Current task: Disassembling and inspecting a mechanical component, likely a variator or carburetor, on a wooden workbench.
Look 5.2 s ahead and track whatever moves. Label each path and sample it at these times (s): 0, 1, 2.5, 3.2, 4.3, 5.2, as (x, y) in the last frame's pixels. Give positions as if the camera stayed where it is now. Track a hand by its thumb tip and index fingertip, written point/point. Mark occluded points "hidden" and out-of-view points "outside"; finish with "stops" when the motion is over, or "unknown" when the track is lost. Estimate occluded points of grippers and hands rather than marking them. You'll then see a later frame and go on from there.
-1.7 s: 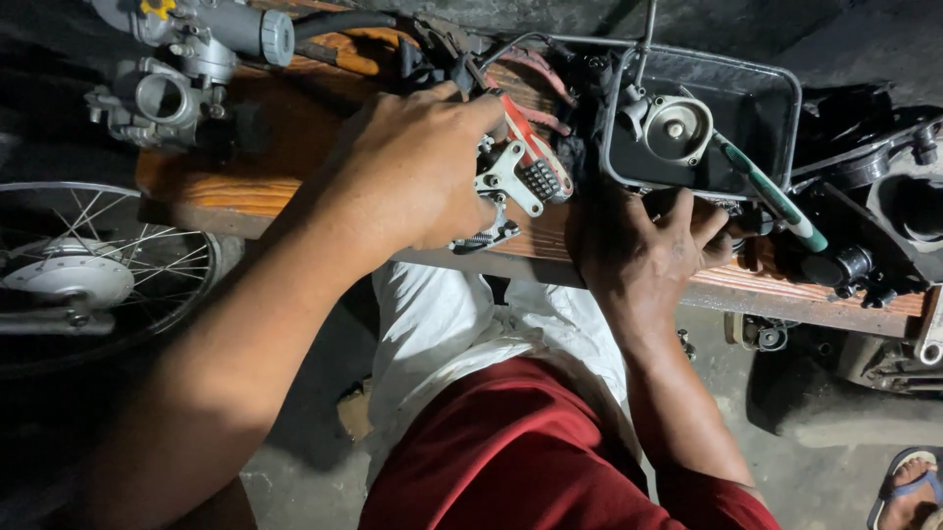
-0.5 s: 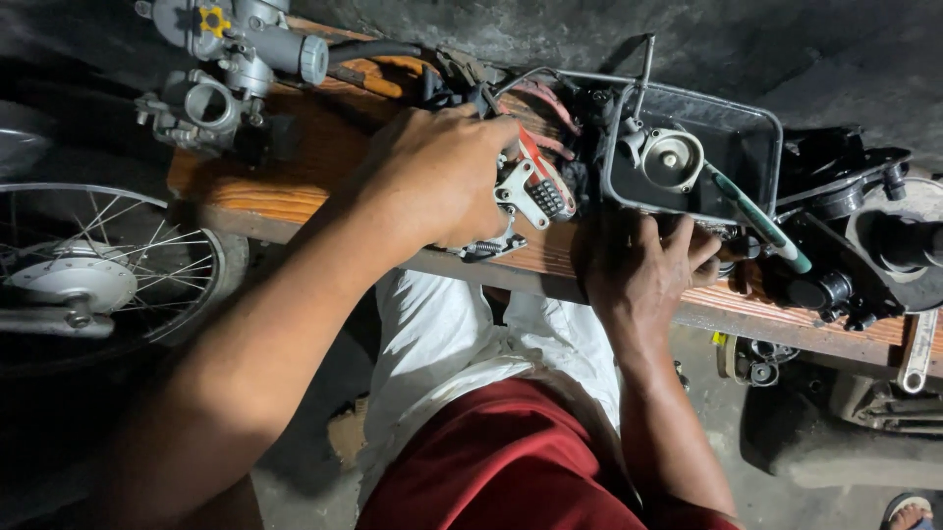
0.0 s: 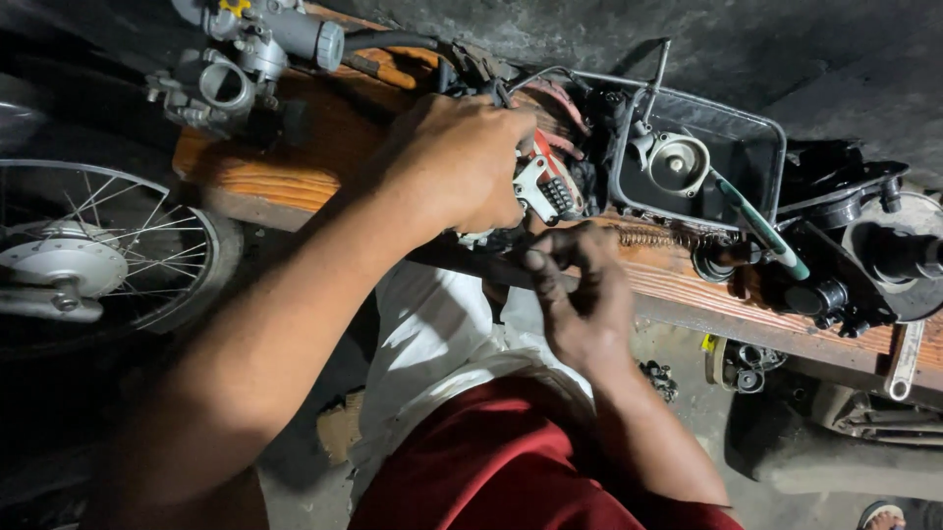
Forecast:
screwdriver with stars-and-stripes handle: (545, 156) (545, 156) (554, 138) (655, 132) (648, 172) (602, 215)
carburetor with round throttle pulley and bracket: (510, 203) (522, 211) (513, 207) (505, 202) (485, 197) (484, 191)
left hand: (493, 203)/(509, 157) (528, 168)/(547, 151) (500, 186)/(521, 144) (503, 189)/(492, 142) (493, 181)/(469, 127) (440, 188)/(474, 128)
right hand: (537, 261)/(539, 256) (521, 224)/(526, 233) (574, 202)/(610, 150) (742, 157)/(770, 94) (678, 192)/(786, 125) (627, 246)/(743, 203)

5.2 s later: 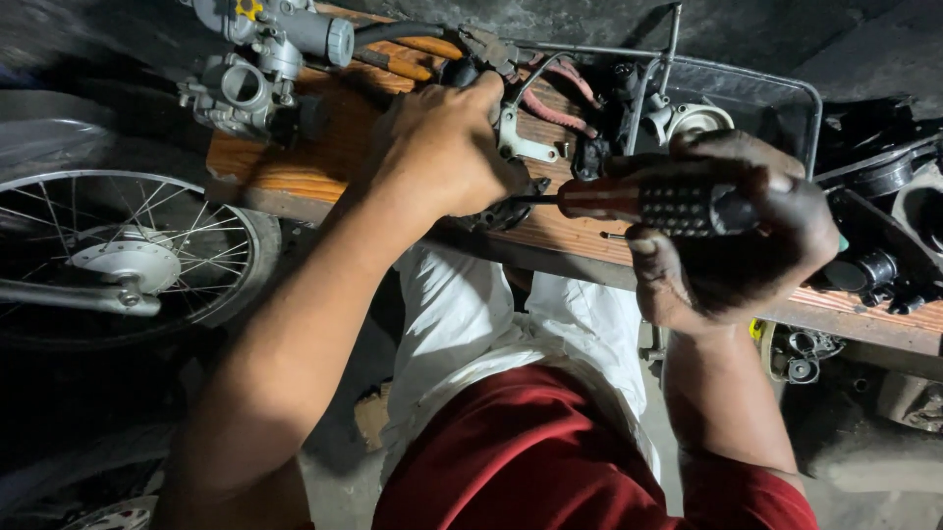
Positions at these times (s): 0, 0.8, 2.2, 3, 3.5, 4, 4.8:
screwdriver with stars-and-stripes handle: (611, 199) (578, 169) (568, 165) (585, 148) (641, 118) (641, 116) (627, 114)
carburetor with round throttle pulley and bracket: (501, 184) (496, 182) (493, 189) (485, 186) (486, 185) (484, 179) (479, 179)
left hand: (456, 183)/(488, 122) (504, 169)/(472, 117) (507, 159)/(477, 107) (486, 160)/(477, 114) (484, 173)/(446, 143) (497, 171)/(483, 105) (486, 151)/(469, 120)
right hand: (641, 229)/(758, 176) (561, 214)/(631, 127) (542, 179)/(575, 93) (598, 169)/(620, 28) (657, 151)/(680, 18) (625, 169)/(680, 26) (654, 128)/(692, 20)

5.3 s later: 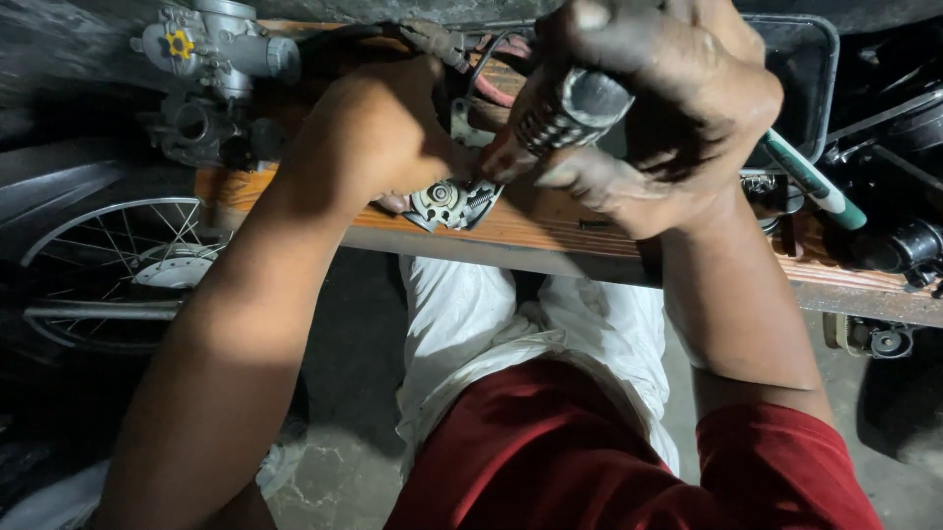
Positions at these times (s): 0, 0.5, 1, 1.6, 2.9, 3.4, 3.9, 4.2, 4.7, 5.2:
screwdriver with stars-and-stripes handle: (519, 143) (516, 136) (519, 123) (539, 120) (539, 134) (533, 131) (522, 132) (520, 146) (519, 145) (525, 136)
left hand: (428, 163)/(430, 108) (441, 171)/(427, 134) (466, 177)/(432, 159) (452, 171)/(446, 133) (453, 174)/(446, 102) (480, 165)/(456, 125) (457, 167)/(429, 127) (467, 172)/(422, 114) (444, 168)/(410, 104) (445, 166)/(414, 111)
right hand: (539, 153)/(569, 23) (524, 148)/(563, 19) (580, 111)/outside (555, 139)/(560, 3) (525, 184)/(567, 24) (559, 171)/(570, 21) (574, 151)/(573, 9) (533, 178)/(565, 42) (537, 178)/(559, 63) (571, 158)/(556, 40)

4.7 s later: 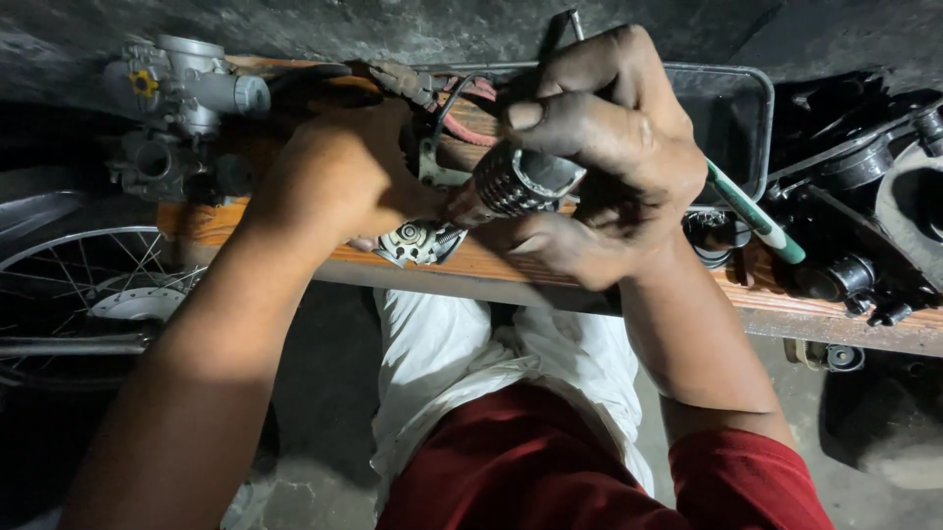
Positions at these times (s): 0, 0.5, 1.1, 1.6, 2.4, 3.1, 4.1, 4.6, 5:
screwdriver with stars-and-stripes handle: (477, 197) (482, 189) (485, 188) (477, 192) (465, 196) (471, 199) (418, 237) (478, 219) (512, 138)
left hand: (418, 202)/(384, 142) (419, 202)/(388, 149) (434, 196)/(407, 152) (433, 206)/(394, 167) (449, 202)/(391, 145) (387, 213)/(355, 179) (435, 209)/(392, 156) (397, 208)/(380, 155) (419, 218)/(378, 168)
right hand: (496, 228)/(512, 122) (525, 210)/(509, 102) (514, 207)/(516, 95) (496, 212)/(510, 103) (510, 222)/(496, 122) (483, 225)/(508, 108) (407, 255)/(413, 175) (504, 233)/(557, 111) (554, 144)/outside

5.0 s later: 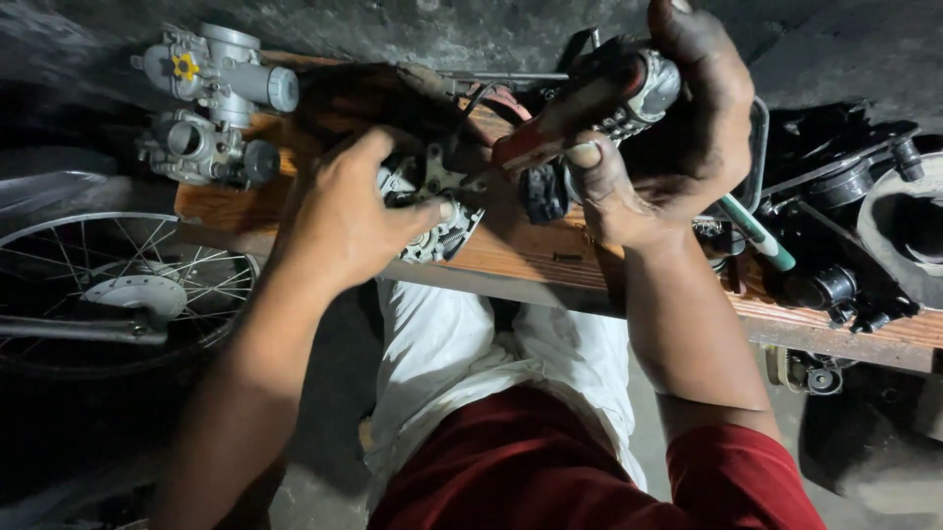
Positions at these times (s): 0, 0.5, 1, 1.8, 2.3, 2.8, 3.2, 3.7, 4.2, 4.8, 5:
screwdriver with stars-and-stripes handle: (548, 132) (536, 130) (520, 170) (514, 163) (543, 139) (577, 115) (593, 105) (592, 104) (580, 94) stops
carburetor with round throttle pulley and bracket: (427, 206) (427, 209) (420, 211) (417, 211) (430, 206) (445, 188) (456, 186) stops
left hand: (439, 213)/(403, 163) (457, 259)/(434, 207) (458, 245)/(398, 183) (463, 252)/(360, 179) (480, 235)/(382, 165) (496, 215)/(400, 138) (503, 219)/(409, 130) stops
right hand: (586, 141)/(685, 19) (560, 142)/(643, 21) (532, 190)/(586, 86) (543, 183)/(598, 77) (584, 156)/(628, 50) (603, 89)/(649, 31) (614, 60)/(653, 22) (622, 70)/(654, 4) (611, 79)/outside (594, 84)/outside (623, 84)/outside

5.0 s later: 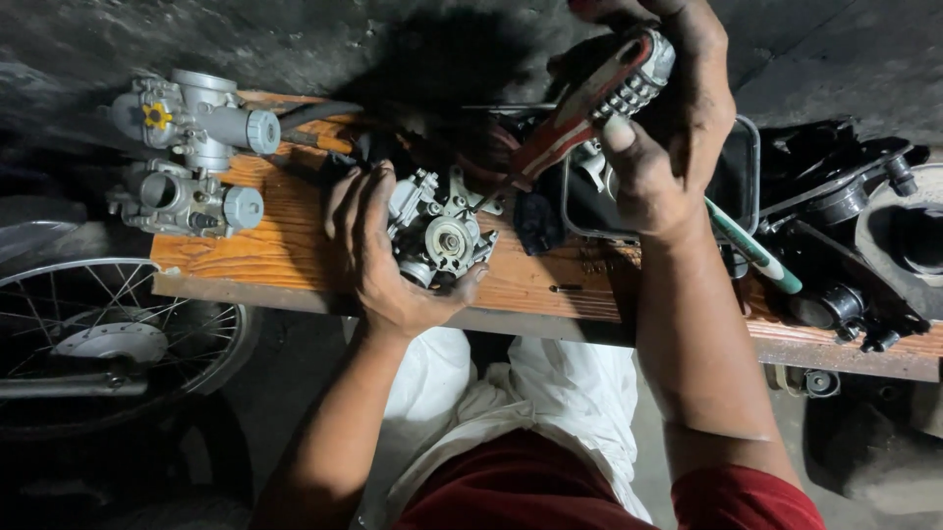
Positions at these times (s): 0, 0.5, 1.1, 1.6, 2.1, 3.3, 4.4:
screwdriver with stars-and-stripes handle: (556, 140) (560, 136) (565, 131) (566, 134) (570, 131) stops
right hand: (600, 133)/outside (621, 118)/outside (605, 121)/outside (607, 133)/outside (605, 123)/outside (607, 131)/(651, 31) (613, 138)/(653, 7)

